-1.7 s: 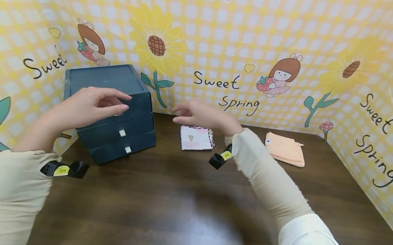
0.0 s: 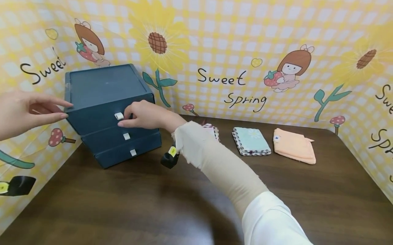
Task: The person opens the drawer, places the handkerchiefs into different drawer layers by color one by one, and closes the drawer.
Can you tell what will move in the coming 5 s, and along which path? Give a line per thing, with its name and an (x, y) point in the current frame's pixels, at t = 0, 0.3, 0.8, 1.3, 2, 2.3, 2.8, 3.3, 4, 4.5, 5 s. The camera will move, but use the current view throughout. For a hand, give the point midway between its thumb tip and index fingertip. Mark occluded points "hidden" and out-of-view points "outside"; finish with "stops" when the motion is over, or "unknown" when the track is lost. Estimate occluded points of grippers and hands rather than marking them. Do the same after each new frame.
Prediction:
dark blue top drawer: (112, 117) (112, 117) (113, 117) (114, 122) (116, 128) (116, 132) (116, 137) (118, 141) stops
right hand: (118, 126) (119, 125) (122, 123) (123, 130) (127, 139) (129, 146) (133, 154) (138, 163) (160, 162) (199, 146) (205, 137)

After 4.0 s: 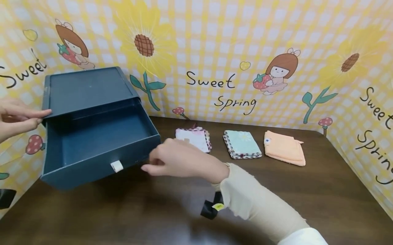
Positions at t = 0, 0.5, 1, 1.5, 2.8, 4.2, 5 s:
white and pink handkerchief: (193, 140) (193, 140) (193, 140) (193, 140) (186, 138) (196, 132) (199, 124)
right hand: (145, 169) (187, 151) (195, 141) (199, 135) (198, 140) (198, 124) (188, 108)

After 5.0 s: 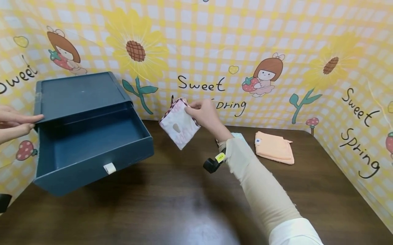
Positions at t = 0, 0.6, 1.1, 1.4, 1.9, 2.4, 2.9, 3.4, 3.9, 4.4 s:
white and pink handkerchief: (181, 123) (176, 107) (156, 94) (136, 91) (99, 111) (95, 125) (94, 132) (97, 136) (97, 140) (96, 141)
left hand: (33, 115) (34, 115) (30, 117) (35, 121) (30, 122) stops
right hand: (180, 110) (177, 93) (158, 77) (139, 74) (111, 93) (105, 107) (103, 114) (106, 126) (108, 129) (110, 127)

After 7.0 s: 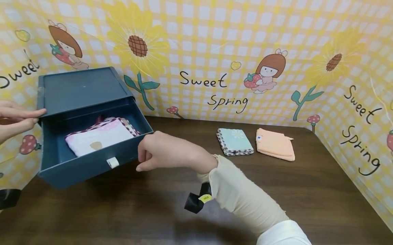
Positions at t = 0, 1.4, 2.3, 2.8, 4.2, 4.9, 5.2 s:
dark blue top drawer: (97, 154) (95, 147) (94, 137) (93, 134) (91, 123) stops
right hand: (134, 167) (109, 164) (107, 149) (101, 144) (100, 132) (96, 131) (95, 133)

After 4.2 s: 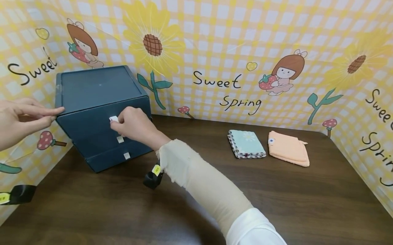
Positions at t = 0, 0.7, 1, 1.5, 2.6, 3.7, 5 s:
dark blue middle drawer: (114, 141) (114, 141) (114, 141) (113, 140) (116, 148) (119, 154) (122, 160)
right hand: (114, 130) (111, 129) (110, 132) (117, 145) (121, 152) (130, 165) (135, 180)

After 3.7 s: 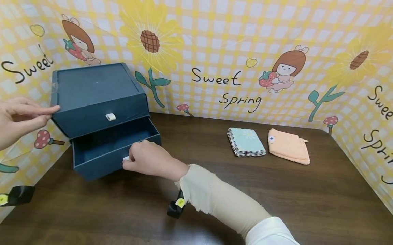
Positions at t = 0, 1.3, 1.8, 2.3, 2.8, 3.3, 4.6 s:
right hand: (127, 165) (133, 179) (143, 175) (180, 159) (206, 144) (231, 137) (247, 139)

